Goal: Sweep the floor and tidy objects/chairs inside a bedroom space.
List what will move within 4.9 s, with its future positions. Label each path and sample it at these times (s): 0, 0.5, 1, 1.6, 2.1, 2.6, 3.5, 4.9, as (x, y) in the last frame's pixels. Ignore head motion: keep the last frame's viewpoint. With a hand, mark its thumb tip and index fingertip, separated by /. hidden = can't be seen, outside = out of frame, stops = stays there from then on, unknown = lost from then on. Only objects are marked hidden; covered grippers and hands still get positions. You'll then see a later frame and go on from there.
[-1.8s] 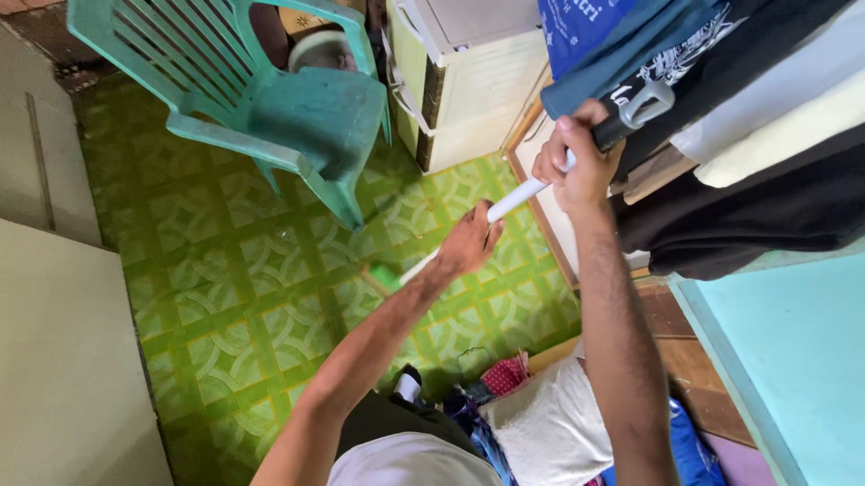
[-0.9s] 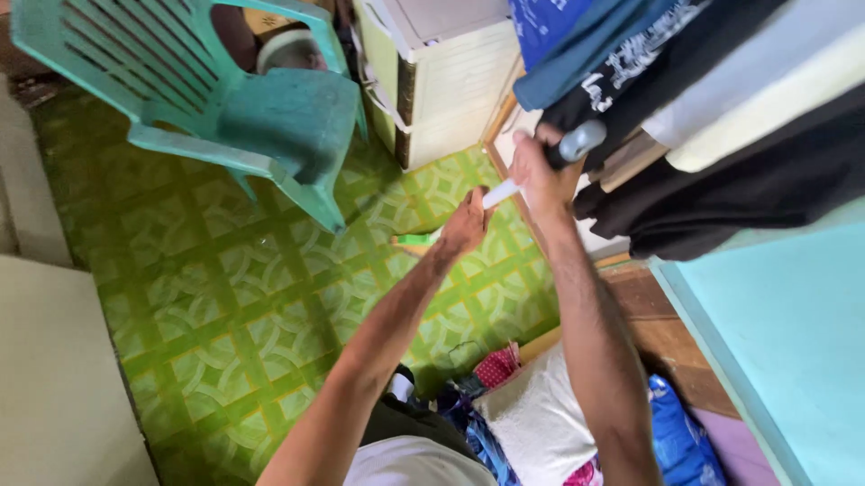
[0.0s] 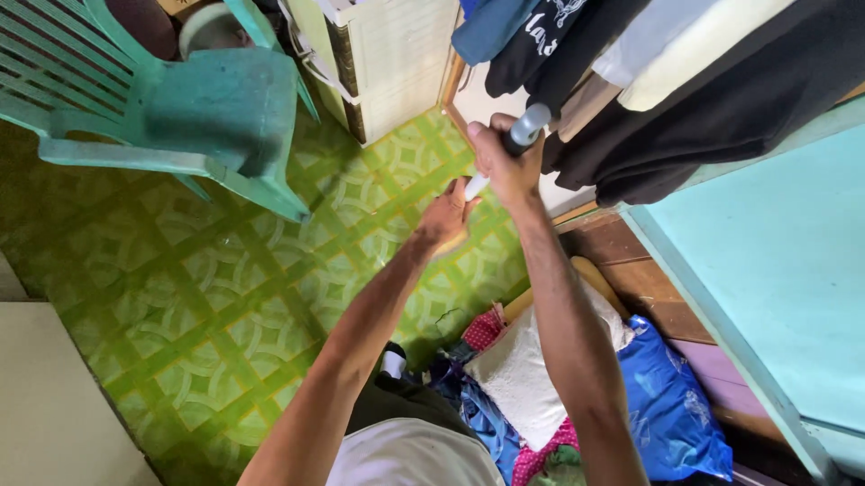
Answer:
green broom with white handle: (469, 192) (530, 190) (569, 214) (525, 108) (522, 41) (439, 87) (403, 98) (419, 94)
left hand: (479, 199)/(470, 184) (535, 198)/(525, 176) (572, 225)/(563, 201) (527, 128)/(524, 104) (522, 72)/(512, 47) (446, 106)/(433, 100) (430, 94)/(414, 86) (439, 99)/(425, 90)
right hand: (473, 127)/(501, 155) (594, 97)/(612, 136) (598, 117)/(610, 139) (525, 36)/(552, 55) outside outside outside outside/(448, 23)

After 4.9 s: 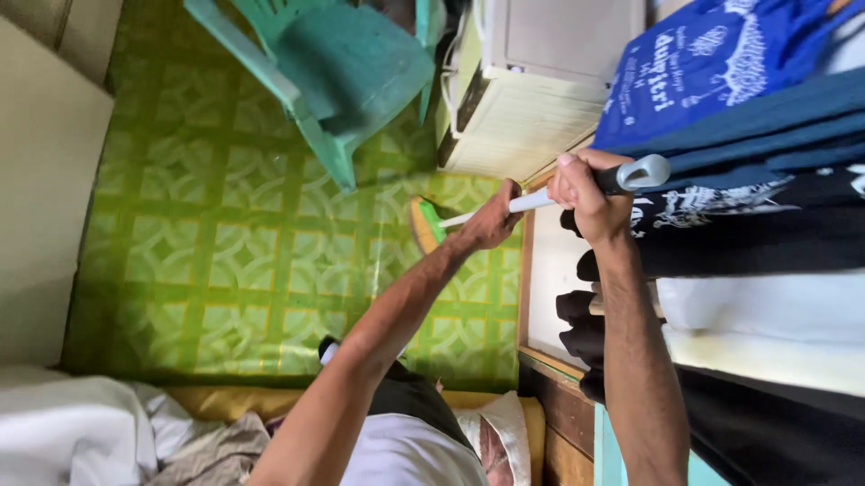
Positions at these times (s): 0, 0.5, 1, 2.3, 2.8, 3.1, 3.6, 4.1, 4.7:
green broom with white handle: (511, 207) (514, 222) (439, 221) (658, 90) (666, 102) (677, 114) (591, 191) stops
teal plastic armchair: (331, 61) (331, 61) (331, 61) (331, 61) (331, 61) (331, 61) (331, 61) (331, 61) outside
left hand: (524, 210)/(518, 195) (526, 225)/(519, 209) (456, 221)/(446, 210) (613, 112)/(621, 86) (625, 99)/(631, 74) (626, 95)/(631, 70) (535, 82)/(534, 56) (376, 94)/(364, 71) (273, 91)/(258, 74)
right hand: (569, 152)/(579, 192) (636, 140)/(638, 184) (513, 161)/(523, 190) (748, 18)/(743, 37) (706, 81)/(703, 90) (699, 82)/(709, 91) (572, 52)/(581, 36) (430, 59)/(432, 38) (351, 39)/(353, 11)

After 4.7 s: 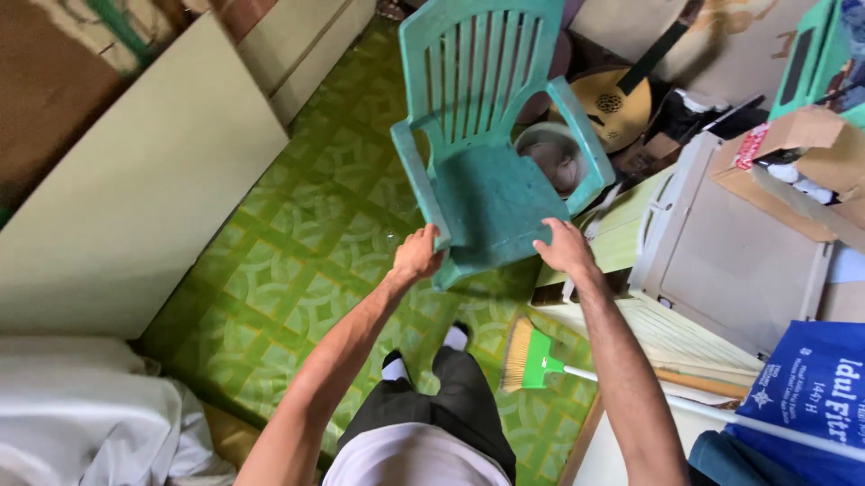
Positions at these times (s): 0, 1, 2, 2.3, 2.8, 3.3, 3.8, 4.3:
teal plastic armchair: (484, 169) (471, 103) (458, 109) (443, 110) (350, 78) (289, 52) (277, 51) (274, 29)
left hand: (443, 252)/(437, 232) (419, 158)/(395, 136) (400, 162)/(392, 141) (391, 176)/(378, 151) (305, 148)/(290, 128) (249, 116)/(233, 99) (250, 116)/(232, 99) (223, 80)/(212, 64)
right hand: (535, 243)/(546, 219) (549, 125)/(557, 92) (553, 108)/(538, 89) (543, 105)/(530, 78) (452, 70)/(440, 48) (387, 51)/(376, 27) (374, 44)/(364, 25) (380, 34)/(384, 0)

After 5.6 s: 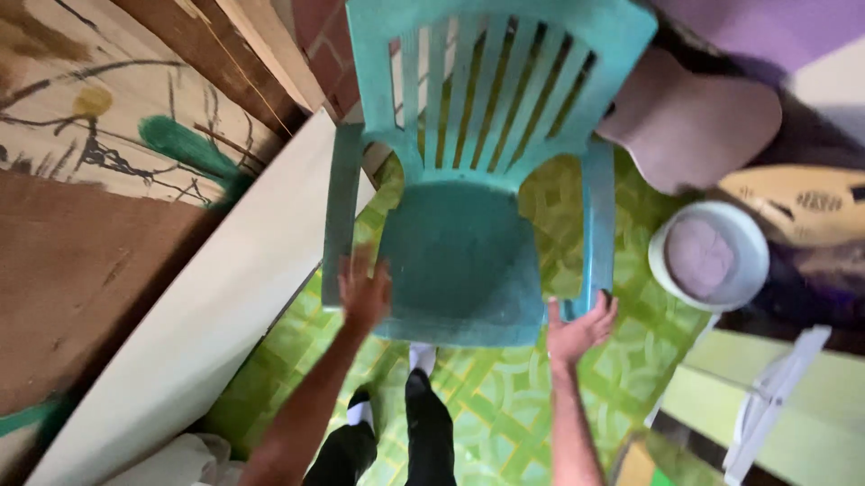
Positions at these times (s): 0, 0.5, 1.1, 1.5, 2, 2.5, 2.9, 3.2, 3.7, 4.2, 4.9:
teal plastic armchair: (462, 209) (442, 244) (454, 240) (450, 252) (443, 246) (439, 241) (449, 237) stops
left hand: (384, 280)/(384, 255) (410, 345)/(416, 324) (422, 345)/(430, 324) (420, 350)/(431, 342) (390, 324)/(402, 315) (378, 311)/(392, 300) (388, 350)/(396, 331) (414, 427)/(430, 410) outside outside outside
right hand: (550, 297)/(604, 291) (453, 362)/(473, 329) (448, 357)/(453, 327) (451, 353)/(449, 331) (416, 335)/(412, 318) (403, 326)/(400, 310) (405, 367)/(404, 344) (468, 455)/(468, 421) outside outside outside

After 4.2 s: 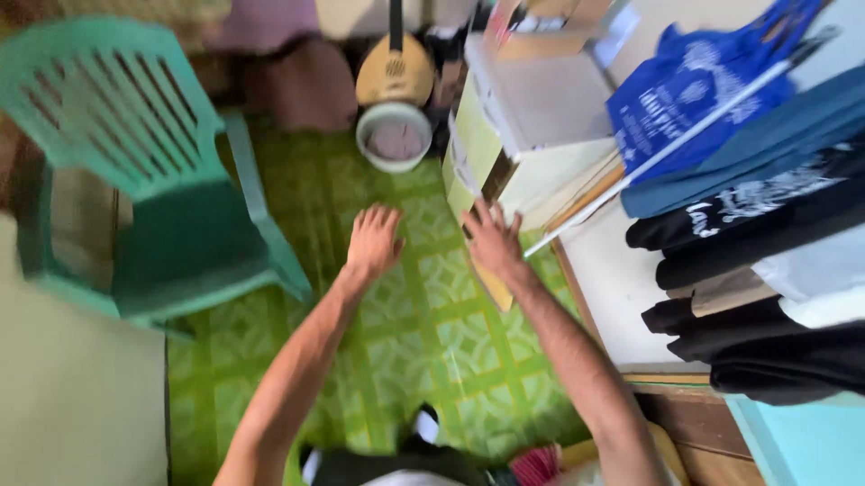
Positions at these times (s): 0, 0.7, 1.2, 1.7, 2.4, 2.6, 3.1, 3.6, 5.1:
small clear plastic wrapper: hidden hidden hidden (359, 165) (385, 190) (386, 193) (376, 199) (374, 219) (313, 175)
small white disc: (387, 252) (387, 252) (387, 252) (387, 252) (387, 252) (387, 252) (387, 252) (388, 223) (319, 176)
left hand: (401, 243)/(399, 211) (368, 217)/(361, 195) (349, 203)/(341, 188) (353, 200)/(346, 188) (376, 204)/(369, 191) (378, 207)/(365, 197) (374, 205)/(374, 201) (373, 226)/(372, 222) (316, 176)/(310, 170)
right hand: (475, 244)/(465, 212) (435, 209)/(423, 186) (397, 194)/(387, 178) (382, 184)/(371, 173) (392, 195)/(389, 188) (389, 195)/(385, 190) (383, 200)/(378, 197) (381, 218)/(380, 218) (319, 176)/(318, 172)

